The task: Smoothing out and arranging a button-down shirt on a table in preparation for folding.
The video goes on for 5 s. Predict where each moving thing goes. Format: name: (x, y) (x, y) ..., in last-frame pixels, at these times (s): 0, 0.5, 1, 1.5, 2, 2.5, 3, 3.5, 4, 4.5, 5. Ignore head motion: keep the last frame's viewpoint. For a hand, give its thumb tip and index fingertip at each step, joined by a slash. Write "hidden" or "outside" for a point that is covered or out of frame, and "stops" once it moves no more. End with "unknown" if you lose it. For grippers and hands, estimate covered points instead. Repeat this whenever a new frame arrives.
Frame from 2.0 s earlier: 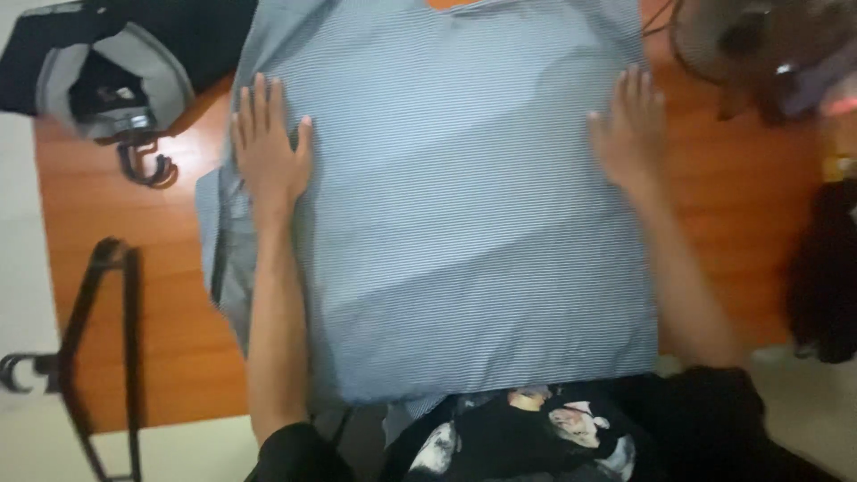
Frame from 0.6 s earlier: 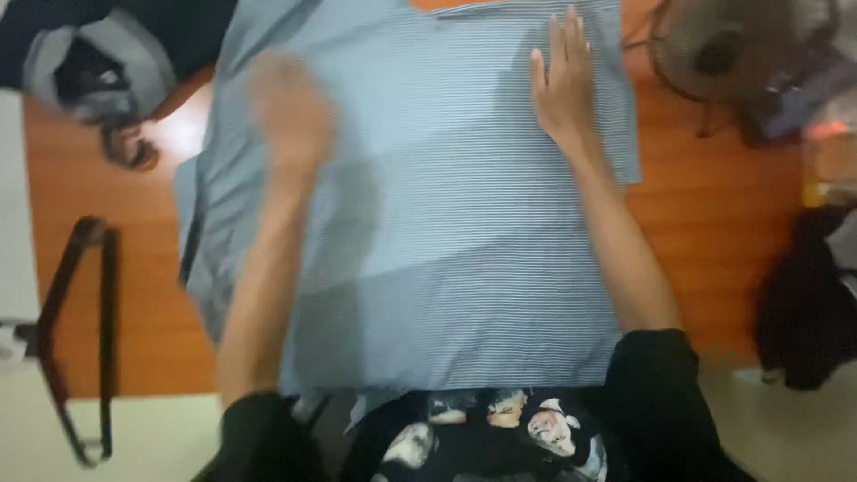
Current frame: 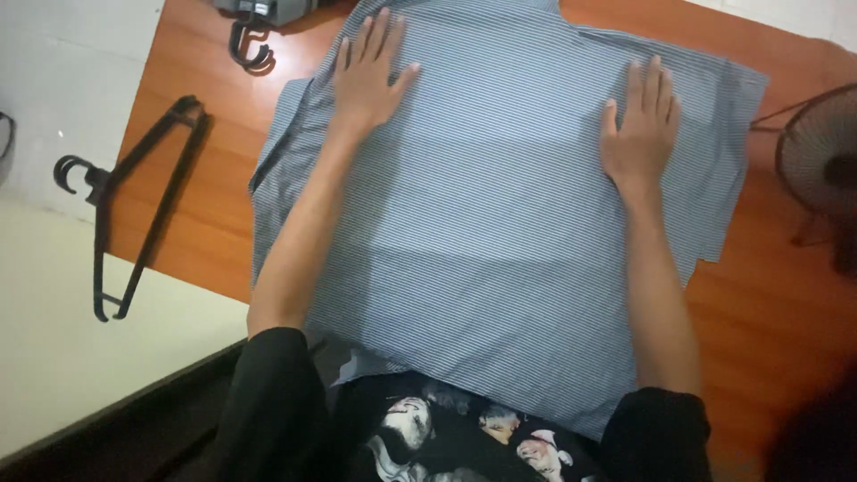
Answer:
left hand: (422, 66)/(407, 22) (531, 84)/(531, 40) (591, 141)/(598, 90) (423, 61)/(405, 16) (446, 46)/(439, 0) (565, 169)/(578, 120) (541, 176)/(559, 141) (448, 98)/(442, 52) (406, 66)/(391, 18) (413, 64)/(406, 22) (424, 66)/(419, 21)
right hand: (612, 102)/(636, 63) (615, 107)/(636, 66) (615, 110)/(633, 71) (614, 112)/(636, 70) (606, 116)/(626, 77) (607, 115)/(627, 74) (607, 114)/(629, 75) (607, 118)/(630, 79) (616, 112)/(647, 71) (476, 116)/(480, 72) (491, 179)/(492, 138)

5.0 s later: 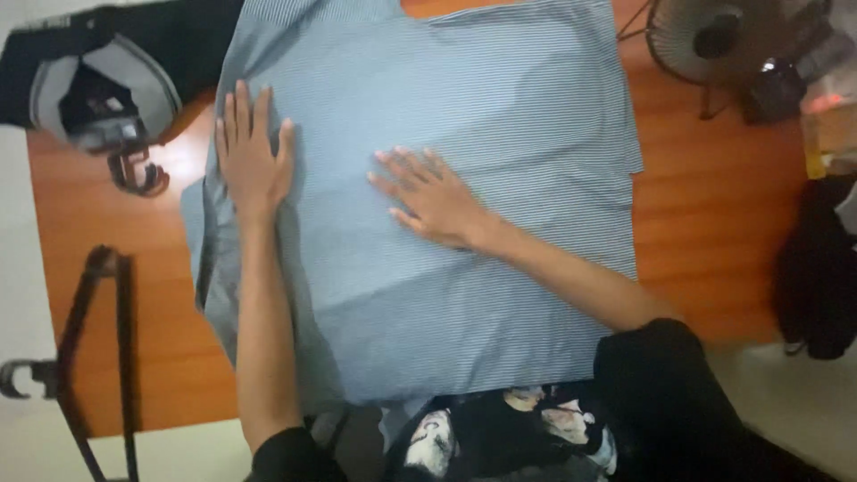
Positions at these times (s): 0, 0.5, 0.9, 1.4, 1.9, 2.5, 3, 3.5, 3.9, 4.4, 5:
left hand: (293, 127)/(268, 89) (292, 122)/(264, 86) (286, 128)/(257, 91) (278, 126)/(251, 89) (282, 127)/(256, 89) (271, 127)/(248, 88) (270, 130)/(245, 91) (261, 138)/(236, 100) (261, 138)/(235, 100) (262, 128)/(235, 93) (270, 128)/(246, 91)
right hand: (405, 200)/(389, 163) (513, 122)/(517, 75) (464, 100)/(463, 58) (326, 180)/(306, 131) (384, 86)/(399, 37) (507, 36)/outside (448, 105)/(439, 65) (342, 176)/(325, 131) (416, 124)/(422, 81) (532, 81)/(541, 37) (554, 95)/(566, 54)

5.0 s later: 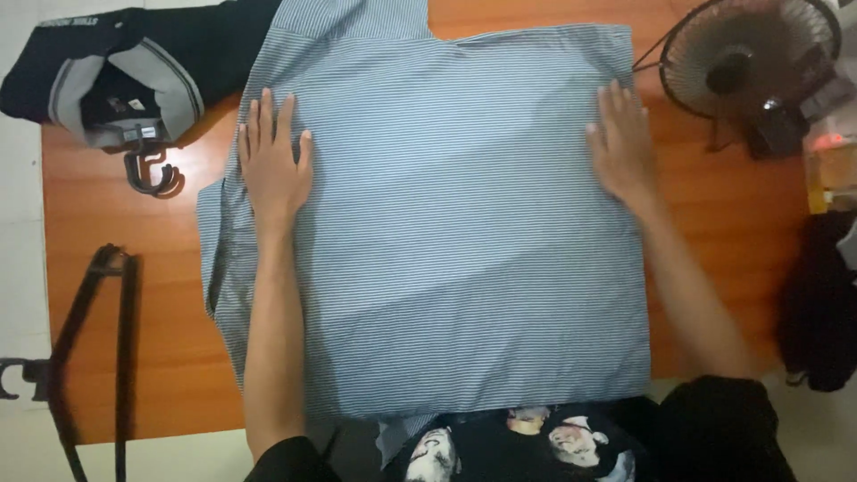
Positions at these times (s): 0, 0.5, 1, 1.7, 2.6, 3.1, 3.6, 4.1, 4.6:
left hand: (307, 133)/(288, 96) (305, 134)/(286, 96) (297, 139)/(279, 101) (298, 137)/(277, 98) (296, 136)/(275, 98) (295, 138)/(274, 102) (306, 131)/(293, 96) (442, 143)/(436, 102) (314, 130)/(287, 91)
right hand: (585, 127)/(600, 89) (483, 98)/(487, 53) (442, 125)/(438, 91) (491, 126)/(480, 99) (494, 82)/(507, 50) (495, 116)/(494, 77) (504, 184)/(493, 147) (514, 140)/(524, 97) (515, 131)/(521, 88)

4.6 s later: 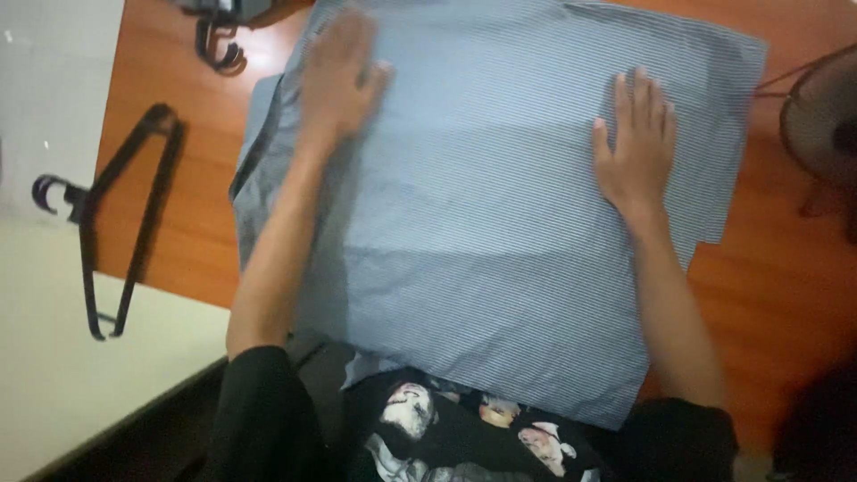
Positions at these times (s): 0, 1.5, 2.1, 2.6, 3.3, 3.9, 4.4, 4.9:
left hand: (392, 68)/(376, 20) (464, 146)/(466, 95) (374, 90)/(351, 43) (367, 93)/(352, 51) (387, 203)/(396, 112) (468, 207)/(486, 161) (442, 175)/(444, 128) (428, 173)/(444, 133)
right hand: (600, 121)/(622, 75) (604, 125)/(624, 78) (605, 127)/(624, 82) (405, 272)/(376, 238) (653, 156)/(632, 99) (477, 178)/(498, 131) (527, 185)/(540, 144) (424, 267)/(442, 222)

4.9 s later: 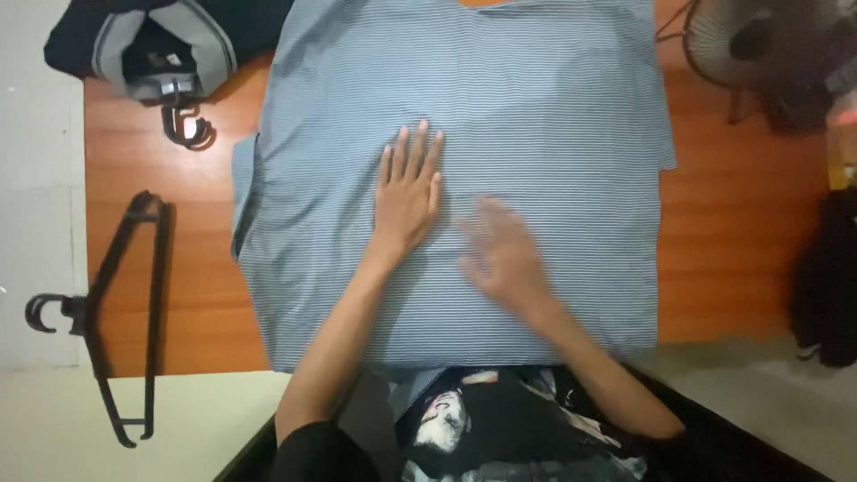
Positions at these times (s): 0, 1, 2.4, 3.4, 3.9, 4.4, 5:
blue striped button-down shirt: (462, 171) (462, 171) (462, 171) (471, 180) (461, 198) (416, 198) (428, 196)
left hand: (437, 172)/(441, 132) (443, 169)/(429, 129) (360, 240)/(341, 198) (303, 246)/(273, 268) (283, 263)/(266, 248) (267, 257)/(257, 245) (440, 263)/(433, 219)
right hand: (462, 256)/(466, 209) (531, 199)/(553, 153) (498, 213)/(496, 169) (484, 250)/(461, 218) (487, 254)/(466, 216) (439, 307)/(421, 266) (519, 269)/(521, 219)

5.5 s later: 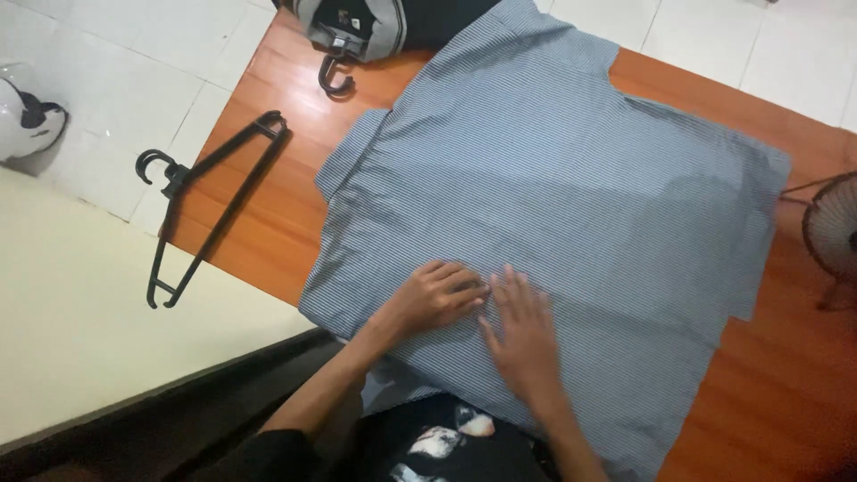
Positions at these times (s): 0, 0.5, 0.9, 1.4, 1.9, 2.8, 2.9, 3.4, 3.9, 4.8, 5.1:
blue striped button-down shirt: (538, 238) (538, 238) (528, 227) (526, 225) (531, 220) (535, 229) stops
left hand: (477, 300)/(480, 289) (339, 202)/(307, 216) (354, 209)/(357, 202) (349, 209)/(342, 183) (369, 216)/(345, 171) (572, 364)/(569, 307) (596, 355)/(582, 310) (498, 213)/(520, 181) (497, 215)/(515, 179) (487, 209)/(508, 179) (492, 208)/(510, 175)
right hand: (482, 324)/(499, 278) (629, 324)/(677, 305) (686, 344)/(694, 370) (684, 356)/(696, 374) (686, 363)/(705, 370) (446, 326)/(443, 295) (453, 326)/(451, 296) (460, 288)/(480, 254) (577, 289)/(610, 257) (461, 296)/(470, 247) (648, 291)/(685, 267)

